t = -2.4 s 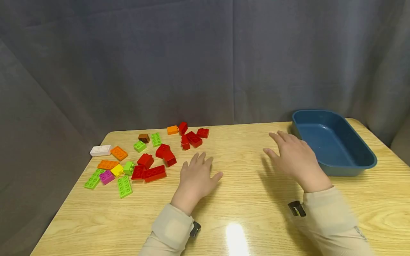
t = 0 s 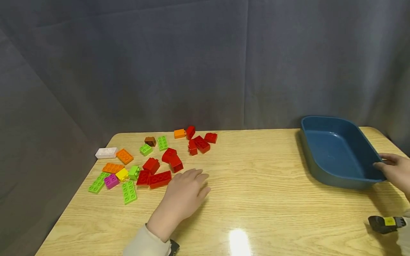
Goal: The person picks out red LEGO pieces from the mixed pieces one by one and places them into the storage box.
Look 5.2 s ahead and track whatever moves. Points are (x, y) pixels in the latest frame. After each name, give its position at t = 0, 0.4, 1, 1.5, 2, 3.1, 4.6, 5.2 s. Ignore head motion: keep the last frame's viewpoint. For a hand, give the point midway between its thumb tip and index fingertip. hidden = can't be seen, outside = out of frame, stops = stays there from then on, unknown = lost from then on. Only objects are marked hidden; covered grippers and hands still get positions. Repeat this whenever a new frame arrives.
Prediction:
blue plastic storage box: (341, 152) (333, 151) (298, 149) (284, 148) (268, 148) (251, 149) stops
flat red LEGO piece: (143, 178) (143, 178) (143, 178) (143, 178) (143, 178) hidden (144, 176) (156, 172)
left hand: (210, 180) (193, 175) (185, 168) (188, 170) (189, 172) (175, 175) (154, 175) (165, 169)
right hand: (370, 158) (357, 155) (322, 151) (310, 151) (292, 150) (277, 152) stops

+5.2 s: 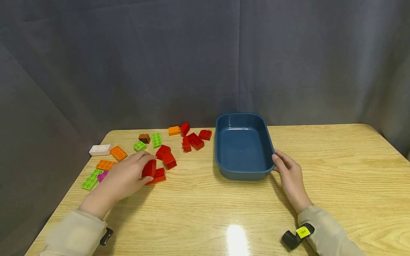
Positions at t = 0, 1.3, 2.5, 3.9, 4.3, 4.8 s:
flat red LEGO piece: (149, 169) (218, 155) (236, 167) stops
square red LEGO brick: (169, 161) (169, 161) (169, 161) (169, 161) (176, 162) (177, 163)
left hand: (158, 166) (222, 152) (226, 154) (178, 155) stops

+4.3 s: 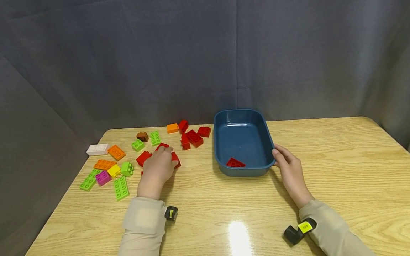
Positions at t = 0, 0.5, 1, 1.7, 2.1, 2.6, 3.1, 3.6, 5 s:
square red LEGO brick: (175, 160) (176, 161) (177, 152) (196, 141) (214, 145) (229, 154) (236, 159) stops
left hand: (177, 155) (179, 156) (181, 150) (199, 138) (217, 143) (231, 152) (232, 152) (223, 153) (172, 167)

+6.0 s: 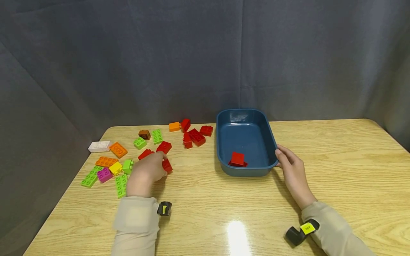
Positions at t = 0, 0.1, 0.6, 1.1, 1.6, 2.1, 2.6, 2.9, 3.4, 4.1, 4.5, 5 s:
long red LEGO brick: (167, 166) (170, 163) (180, 156) (196, 151) (216, 152) (232, 157) (239, 160) (239, 159) (224, 155) stops
left hand: (170, 164) (172, 162) (185, 154) (199, 150) (217, 151) (232, 156) (236, 158) (235, 155) (232, 153) (214, 146) (197, 143) (184, 144)

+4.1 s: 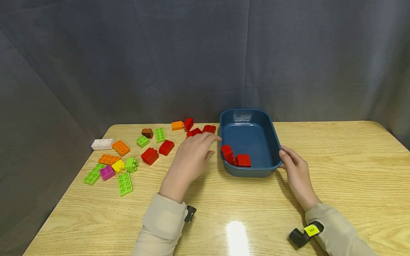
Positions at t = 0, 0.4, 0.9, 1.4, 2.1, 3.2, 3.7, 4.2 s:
square red LEGO brick: (150, 156) (150, 156) (150, 156) (153, 155) (157, 154) (168, 149) (189, 142) (210, 140)
left hand: (217, 146) (201, 143) (187, 143) (167, 147) (160, 151) (170, 152) (193, 142) (213, 139)

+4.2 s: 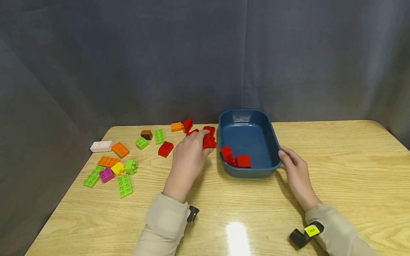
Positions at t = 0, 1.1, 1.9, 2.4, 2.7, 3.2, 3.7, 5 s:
square red LEGO brick: (209, 142) (235, 149) stops
small red LEGO brick: (166, 149) (166, 149) (166, 149) (166, 149) (166, 149) (166, 149) (173, 149) (188, 131)
left hand: (212, 140) (234, 134) (221, 135) (203, 134) (186, 134) (178, 138) (175, 146) (190, 130)

